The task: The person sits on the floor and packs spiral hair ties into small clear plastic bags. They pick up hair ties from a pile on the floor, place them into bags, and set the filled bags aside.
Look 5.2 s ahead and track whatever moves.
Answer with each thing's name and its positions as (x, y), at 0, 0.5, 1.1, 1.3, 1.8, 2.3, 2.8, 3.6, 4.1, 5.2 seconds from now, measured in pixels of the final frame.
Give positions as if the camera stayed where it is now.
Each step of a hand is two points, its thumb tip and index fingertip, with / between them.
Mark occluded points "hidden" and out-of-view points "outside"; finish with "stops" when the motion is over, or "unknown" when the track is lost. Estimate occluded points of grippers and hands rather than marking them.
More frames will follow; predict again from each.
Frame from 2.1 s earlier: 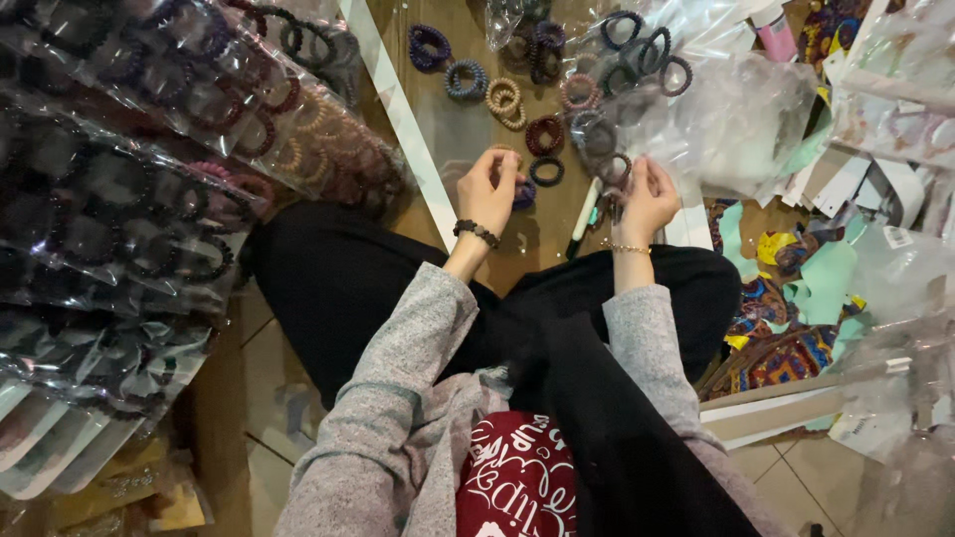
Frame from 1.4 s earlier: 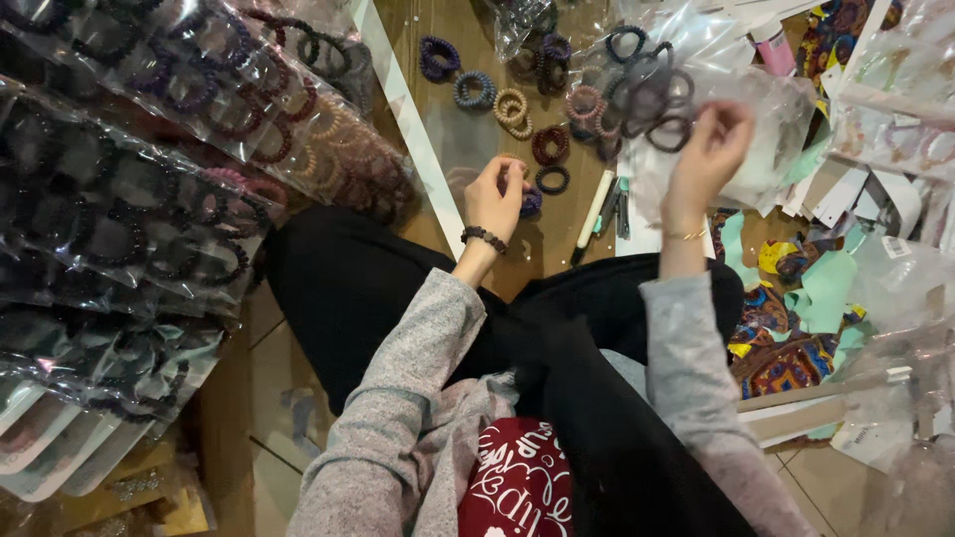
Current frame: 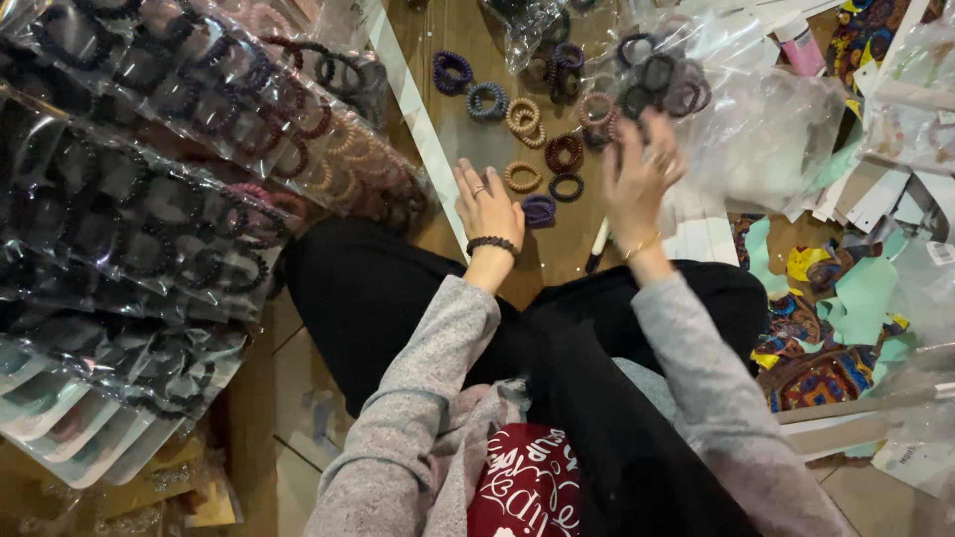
small clear plastic bag: (475, 161) (477, 167) (555, 198) (579, 240) (576, 260) (581, 254) (473, 151) (475, 139) (475, 140) (483, 151)
left hand: (514, 204)/(489, 171) (493, 196)/(471, 173) (545, 205)/(537, 156) (580, 249)/(588, 215) (595, 260)/(572, 267) (591, 246)/(585, 257) (505, 152)/(495, 153) (478, 130)/(478, 132) (479, 132)/(482, 132) (492, 137)/(487, 135)
right hand: (613, 143)/(620, 123) (589, 212)/(588, 204) (592, 216)/(595, 195) (603, 210)/(599, 207) (591, 218)/(589, 229) (600, 209)/(599, 235) (608, 136)/(599, 135) (564, 26)/outside (581, 40)/outside (576, 200)/(571, 181)

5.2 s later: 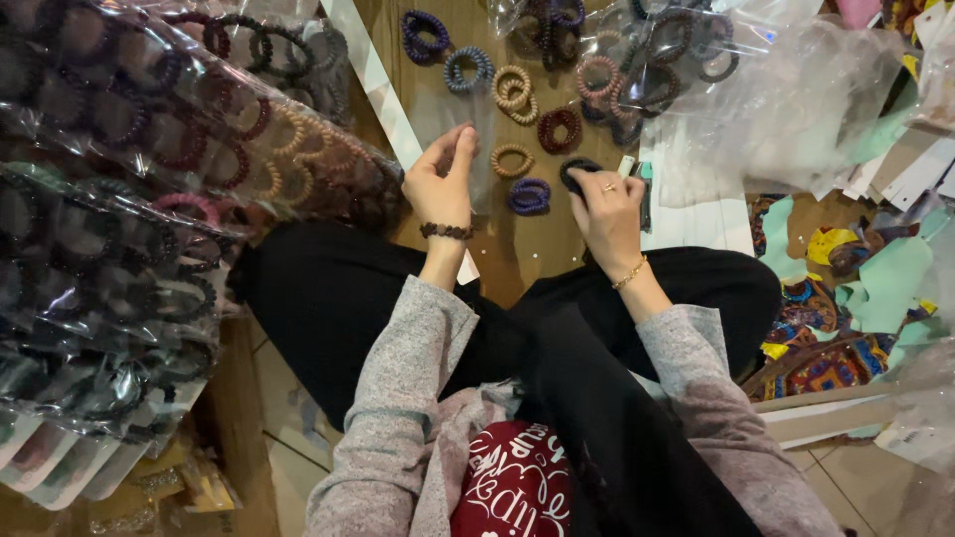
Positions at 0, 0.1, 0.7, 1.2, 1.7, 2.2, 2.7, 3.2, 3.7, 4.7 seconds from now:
small clear plastic bag: (463, 149) (464, 151) (464, 148) (469, 140) (472, 138) (473, 141) (486, 149) (540, 195) (562, 215) (548, 206)
black spiral hair tie: (583, 169) (586, 170) (603, 166) (600, 162) (598, 159) (598, 158) (601, 151) (625, 153) (576, 223) hidden
left hand: (472, 132)/(468, 128) (474, 132)/(469, 128) (473, 130)/(465, 127) (471, 129)/(472, 126) (475, 127)/(476, 126) (482, 132)/(482, 129) (501, 139)/(498, 132) (557, 185)/(555, 170) (565, 214)/(567, 202) (527, 145)/(572, 177)
right hand: (575, 191)/(569, 172) (577, 191)/(571, 173) (619, 164)/(622, 150) (612, 160)/(617, 145) (610, 159)/(611, 142) (611, 152)/(611, 145) (616, 150)/(617, 136) (643, 148)/(648, 137) (591, 197)/(585, 195) (589, 214)/(578, 193)

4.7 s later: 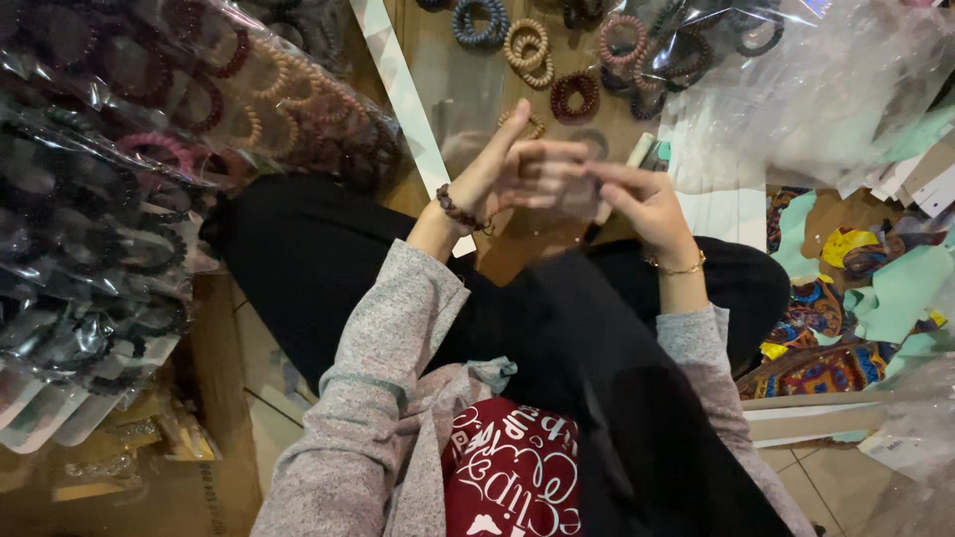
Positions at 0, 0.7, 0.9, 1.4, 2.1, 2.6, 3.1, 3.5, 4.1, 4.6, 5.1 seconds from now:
small clear plastic bag: (555, 182) (575, 165) (568, 160) (548, 135) (564, 138) (581, 150) (584, 172) (575, 182) (571, 189) (574, 191) (577, 183)
black spiral hair tie: hidden (556, 188) (544, 178) (517, 154) (526, 160) (545, 173) (551, 192) (543, 200) (543, 211) (548, 218) (554, 208)
black spiral hair tie: (588, 145) (589, 149) (589, 151) (590, 154) (649, 150) (614, 140) (594, 156) (581, 149) (574, 157) (571, 163) (563, 154)
left hand: (539, 112)/(585, 152) (566, 152)/(577, 139) (558, 149)/(564, 132) (520, 120)/(522, 105) (531, 125)/(535, 108) (550, 142)/(560, 128) (558, 159)/(566, 146) (560, 175)/(564, 163) (575, 186)/(582, 174) (574, 196)/(578, 187) (569, 180)/(575, 173)
right hand: (599, 194)/(590, 171) (653, 167)/(579, 152) (662, 162)/(575, 156) (594, 156)/(605, 143) (659, 146)/(670, 130) (628, 152)/(646, 134) (619, 164)/(623, 144) (612, 178)/(605, 150) (584, 185)/(602, 151) (603, 183)/(606, 166) (671, 173)/(603, 187)

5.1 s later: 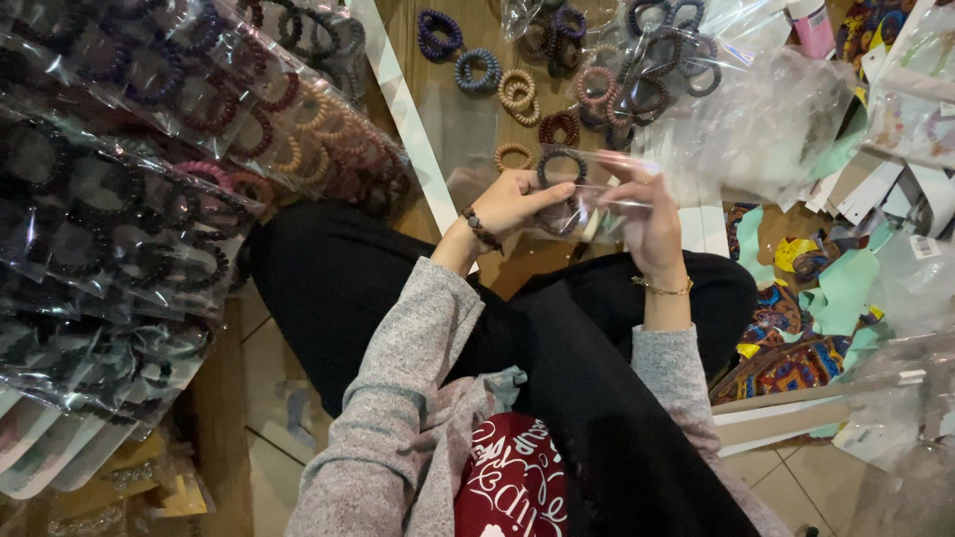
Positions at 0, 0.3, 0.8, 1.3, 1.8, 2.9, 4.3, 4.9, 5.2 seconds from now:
small clear plastic bag: (579, 191) (576, 189) (568, 161) (564, 196) (567, 198) (576, 188) hidden hidden hidden
black spiral hair tie: (560, 213) (558, 209) (554, 183) (575, 210) (577, 207) (588, 194) hidden hidden hidden
black spiral hair tie: (561, 170) (561, 169) (541, 148) (542, 190) (543, 195) (557, 192) hidden hidden hidden
small clear plastic bag: hidden hidden hidden hidden hidden hidden (569, 201) (570, 200) (488, 137)
left hand: (572, 188)/(574, 185) (566, 180)/(575, 168) (557, 153)/(557, 140) (526, 118)/(569, 168) (558, 171)/(562, 167) (561, 163)/(567, 158) (579, 187)/(572, 158) (571, 183)/(585, 179) (487, 133)/(485, 118)
right hand: (658, 176)/(602, 192) (651, 189)/(594, 195) (592, 179)/(598, 162) (589, 183)/(590, 179) (590, 186)/(595, 179) (599, 159)/(605, 155) (594, 161)/(595, 155) stops

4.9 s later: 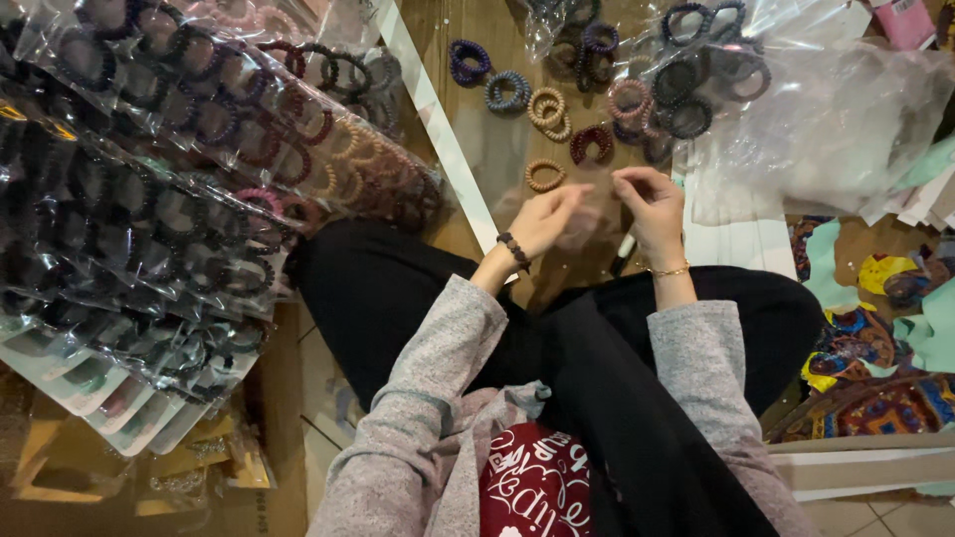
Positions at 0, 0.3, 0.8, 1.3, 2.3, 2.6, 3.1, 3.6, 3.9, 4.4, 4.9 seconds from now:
small clear plastic bag: (588, 212) (503, 153) (510, 164) (505, 161) (499, 156) (497, 159) (512, 207) (533, 232) (536, 234) (559, 253) (576, 248)
purple spiral hair tie: hidden (563, 205) (564, 205) (585, 196) (594, 207) (597, 210) (597, 208) (605, 212) (613, 235) (646, 211) (604, 214)
purple spiral hair tie: hidden (561, 214) (559, 212) (582, 202) (587, 204) (588, 204) (587, 207) (594, 189) stops
tan spiral hair tie: (545, 175) (545, 175) (545, 175) (545, 175) (569, 170) (634, 172) stops
left hand: (583, 196)/(601, 191) (499, 149)/(501, 135) (517, 149)/(510, 133) (509, 147)/(502, 135) (500, 144)/(492, 134) (501, 145)/(493, 133) (541, 193)/(533, 183) (546, 228)/(542, 213) (555, 240)/(553, 226) (566, 258)/(564, 241) (570, 256)/(569, 238)
right hand: (611, 176)/(616, 169) (617, 174)/(619, 164) (568, 206)/(572, 189) (592, 192)/(593, 185) (577, 194)/(565, 183) (629, 191)/(622, 181) (601, 213)/(595, 188) (615, 211)/(616, 200) (624, 225)/(626, 215) (657, 210)/(666, 202) (620, 215)/(632, 203)

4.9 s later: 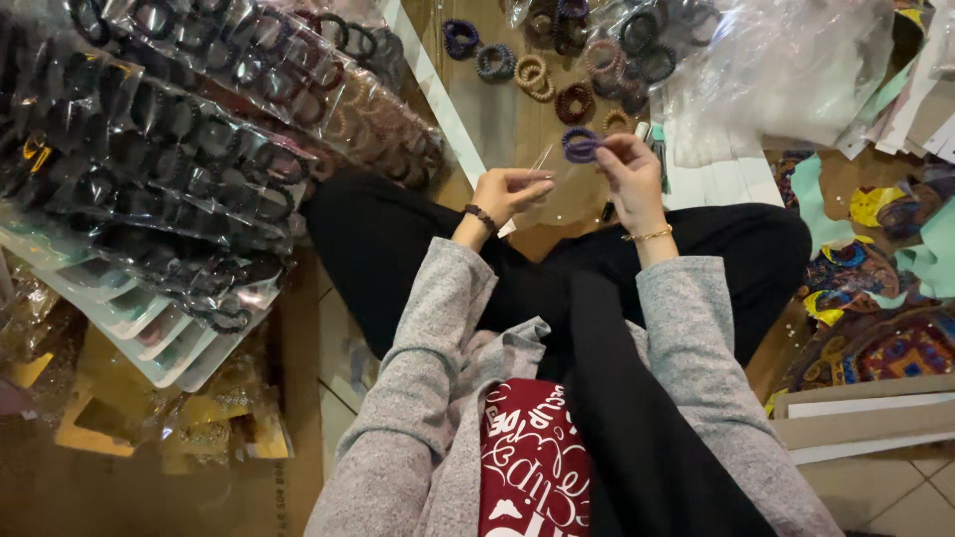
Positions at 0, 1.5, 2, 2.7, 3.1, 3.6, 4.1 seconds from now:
small clear plastic bag: (561, 182) (560, 186) (558, 184) (553, 205) (543, 215) (555, 168) (557, 183)
purple spiral hair tie: (585, 149) (569, 183) (569, 184) (557, 213) (554, 196) (550, 175) (546, 189)
left hand: (556, 188)/(555, 174) (553, 172)/(560, 163) (551, 173)/(559, 162) (556, 192)/(563, 182) (554, 184)/(554, 176) (546, 165)/(546, 150) (542, 175)/(544, 169)
right hand: (599, 149)/(609, 136) (576, 171)/(571, 157) (579, 164)/(575, 159) (556, 209)/(558, 198) (560, 215)/(556, 205) (556, 174)/(559, 150) (575, 169)/(553, 169)

